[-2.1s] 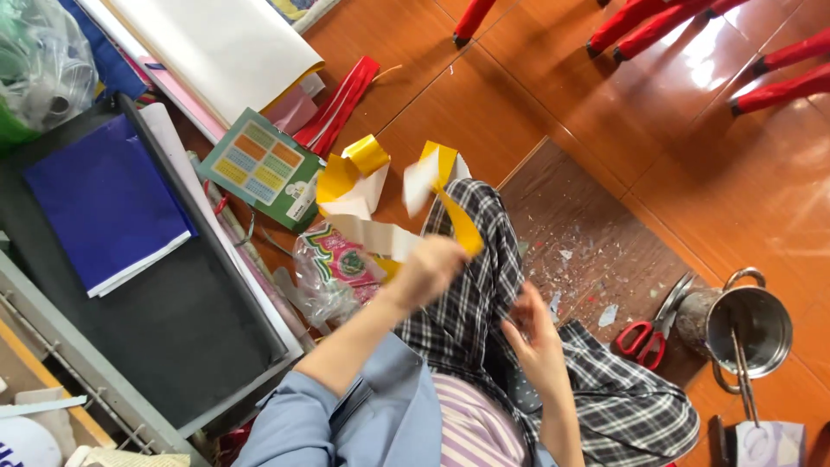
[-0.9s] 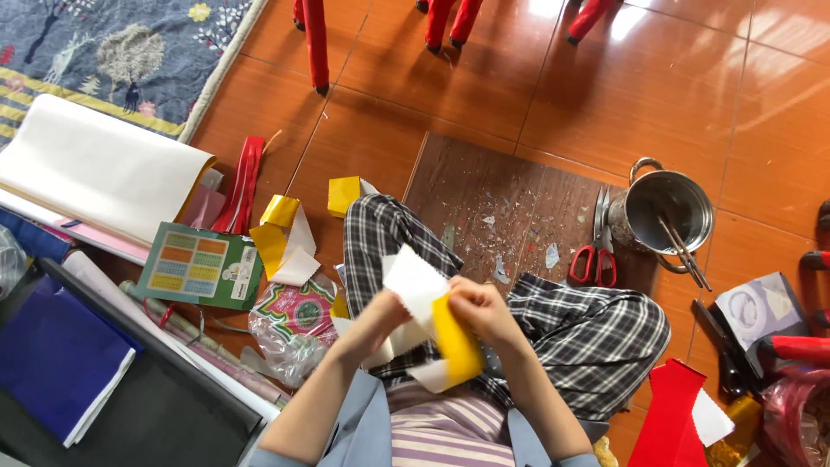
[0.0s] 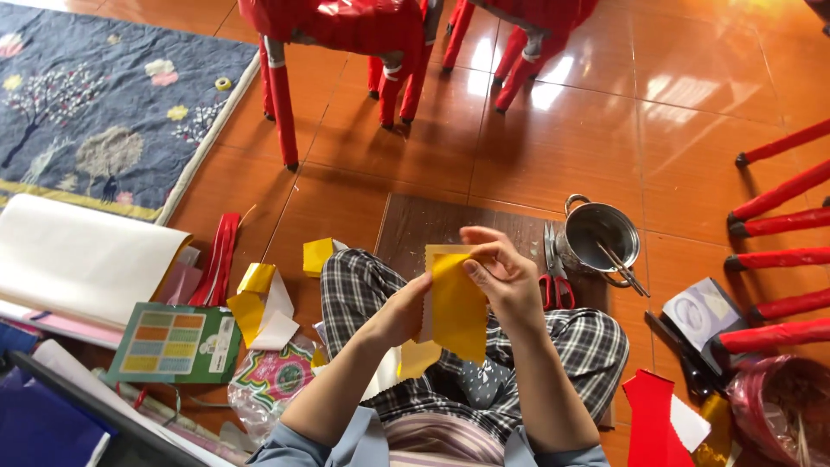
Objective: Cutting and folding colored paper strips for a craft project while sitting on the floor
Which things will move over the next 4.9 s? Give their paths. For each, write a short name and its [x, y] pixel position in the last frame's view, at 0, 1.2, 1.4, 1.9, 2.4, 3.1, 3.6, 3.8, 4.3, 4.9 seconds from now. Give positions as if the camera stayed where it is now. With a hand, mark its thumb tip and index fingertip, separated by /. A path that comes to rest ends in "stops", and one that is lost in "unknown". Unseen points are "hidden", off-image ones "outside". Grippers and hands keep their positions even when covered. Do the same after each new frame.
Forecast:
long yellow paper strip with white back: [455, 305] [493, 270] [492, 268] [500, 258] [442, 241] [428, 217] [423, 217] [427, 201] [423, 203] [386, 217]
left hand: [436, 275]/[454, 265] [476, 309]/[484, 257] [484, 300]/[496, 257] [491, 311]/[505, 325] [445, 237]/[454, 247] [429, 212]/[456, 207] [414, 196]/[448, 194] [427, 182]/[458, 187] [423, 199]/[434, 189] [383, 214]/[359, 210]
right hand: [462, 263]/[466, 262] [538, 240]/[548, 243] [528, 242]/[542, 245] [543, 190]/[585, 171] [452, 272]/[456, 237] [448, 254]/[462, 241] [450, 268]/[468, 237] [428, 277]/[424, 263] [445, 268]/[442, 255] [495, 267]/[497, 258]

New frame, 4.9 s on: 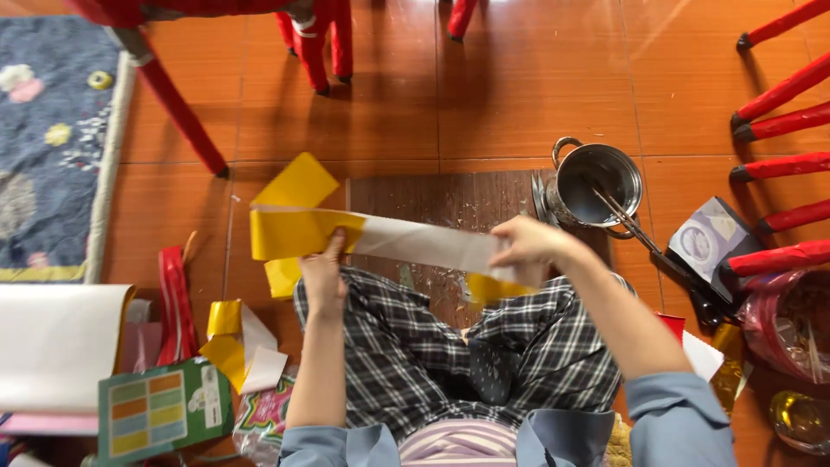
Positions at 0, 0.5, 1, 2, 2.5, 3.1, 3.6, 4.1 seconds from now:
long yellow paper strip with white back: [350, 233] [365, 200] [351, 202] [347, 201] [344, 210] [281, 217] [349, 202] [338, 221]
red-handled scissors: [539, 208] [539, 208] [545, 227] [398, 249] [384, 240] [518, 227] [523, 233] [523, 233]
left hand: [346, 227]/[316, 224] [322, 209]/[310, 225] [333, 201]/[329, 214] [359, 191]/[362, 206] [351, 201]/[354, 215] [328, 199]/[318, 207] [351, 193]/[345, 190] [314, 198]/[316, 190]
right hand: [491, 271]/[491, 256] [517, 152]/[516, 139] [545, 256]/[552, 223] [383, 259]/[389, 243] [367, 244]/[371, 240] [504, 237]/[517, 227] [382, 214]/[384, 216] [396, 239]/[399, 238]

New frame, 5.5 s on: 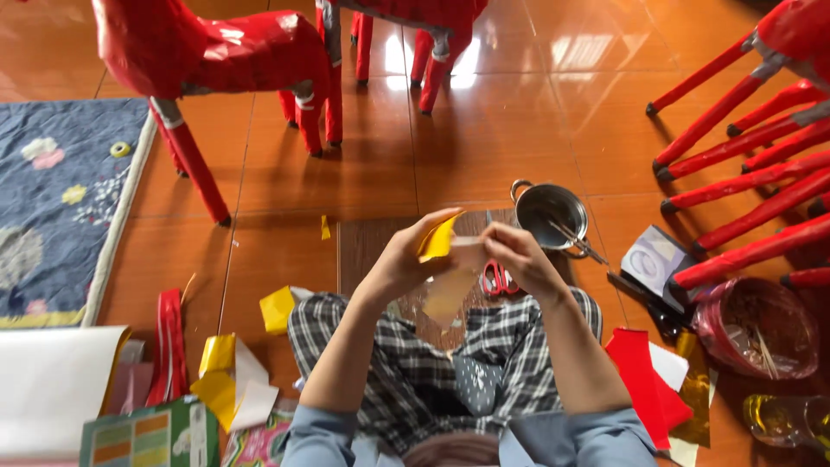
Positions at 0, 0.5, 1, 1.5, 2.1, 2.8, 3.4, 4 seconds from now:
long yellow paper strip with white back: [438, 246] [404, 258] [419, 268] [392, 286] [388, 308] [398, 334] [390, 315] [397, 306]
red-handled scissors: [497, 272] [497, 272] [497, 272] [494, 260] [506, 381] [490, 391] [463, 290] [495, 291]
white-backed paper strip offcut: [454, 279] [425, 291] hidden hidden hidden hidden hidden hidden
left hand: [458, 265]/[455, 208] [385, 211]/[356, 191] [416, 244]/[395, 216] [399, 274]/[382, 242] [394, 298]/[390, 263] [415, 328]/[414, 283] [402, 302]/[389, 286] [409, 290]/[397, 287]
right hand: [484, 243]/[476, 251] [454, 304]/[458, 257] [459, 288]/[460, 252] [489, 280]/[496, 262] [542, 392]/[484, 391] [525, 387]/[476, 397] [460, 296]/[464, 283] [460, 293]/[460, 285]

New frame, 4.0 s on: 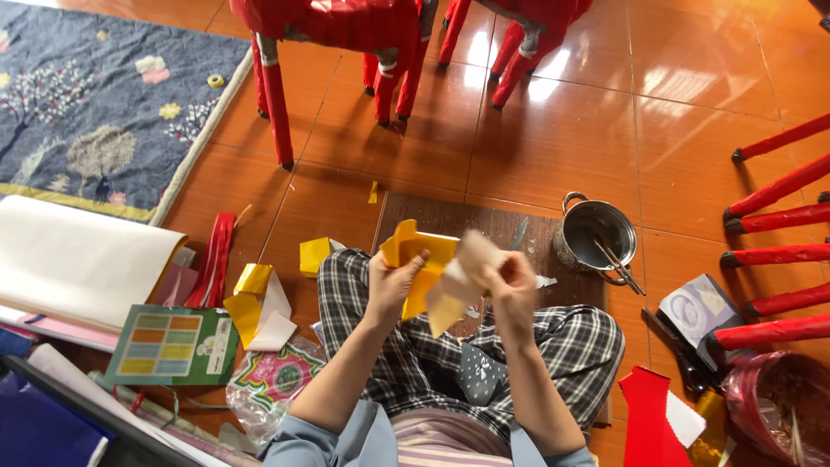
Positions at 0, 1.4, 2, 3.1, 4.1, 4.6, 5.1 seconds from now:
long yellow paper strip with white back: [421, 266] [456, 287] [458, 286] [443, 287] [450, 278] [437, 279] [457, 316]
left hand: [435, 254]/[426, 248] [458, 282]/[463, 246] [465, 299]/[446, 248] [420, 257]/[435, 258] [454, 288]/[458, 270] [429, 251]/[438, 264] [452, 289]/[465, 291]
right hand: [483, 271]/[485, 263] [461, 276]/[460, 261] [464, 274]/[455, 260] [485, 268]/[482, 270] [456, 274]/[450, 279] [467, 309]/[468, 333] [473, 273]/[485, 262]

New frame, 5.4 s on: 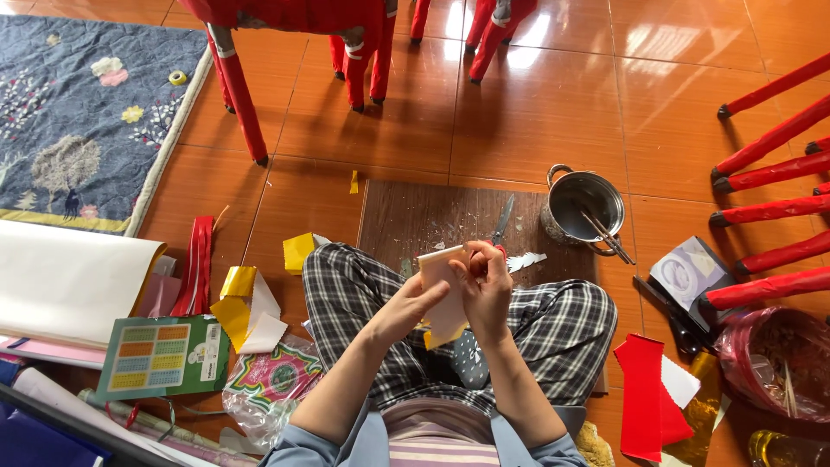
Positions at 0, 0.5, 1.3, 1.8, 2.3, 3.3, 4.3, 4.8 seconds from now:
long yellow paper strip with white back: [444, 296] [424, 304] [419, 315] [419, 312] [413, 316] [411, 324] [416, 312] [439, 278]
left hand: [443, 282]/[458, 280] [426, 296]/[442, 277] [427, 298]/[442, 282] [428, 292]/[446, 268] [425, 294]/[441, 271] [405, 263]/[440, 249] [435, 287]/[449, 283] [420, 327]/[435, 313]
right hand: [451, 260]/[468, 245] [434, 272]/[431, 268] [432, 270]/[429, 269] [435, 270]/[432, 272] [434, 271]/[426, 260] [444, 328]/[437, 334] [433, 262]/[426, 263] [476, 229]/[461, 229]

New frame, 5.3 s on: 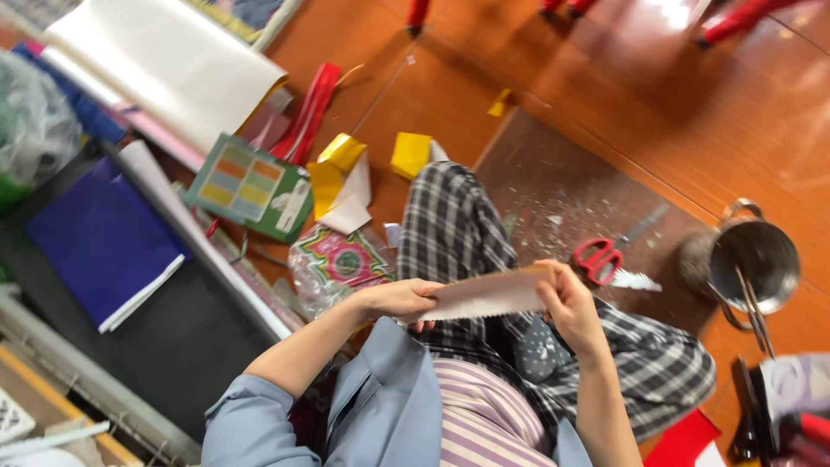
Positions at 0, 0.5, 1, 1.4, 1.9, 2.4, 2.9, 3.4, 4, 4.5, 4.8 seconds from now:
long yellow paper strip with white back: [485, 296] [437, 302] [445, 288] [446, 280] [448, 266] [448, 266] [440, 265] [448, 267] stops
short yellow paper strip with white back: [415, 154] [415, 154] [415, 154] [380, 129] [401, 250] [409, 252] hidden hidden hidden hidden hidden
left hand: [436, 303]/[457, 303] [394, 304]/[397, 311] [404, 160]/[384, 147] [383, 146]/[380, 149] [456, 279]/[481, 270] [464, 278]/[484, 270] [465, 292]/[466, 270] [410, 276]/[413, 262] [402, 250]/[389, 246] [391, 255]/[383, 257] [396, 257]/[386, 253]
right hand: [540, 284]/[537, 268] [499, 296]/[494, 304] [491, 283]/[487, 299] [490, 278]/[495, 298] [482, 270]/[482, 282] [491, 263]/[481, 280] [493, 267]/[489, 267] [495, 262]/[491, 266] [502, 264]/[499, 271] stops

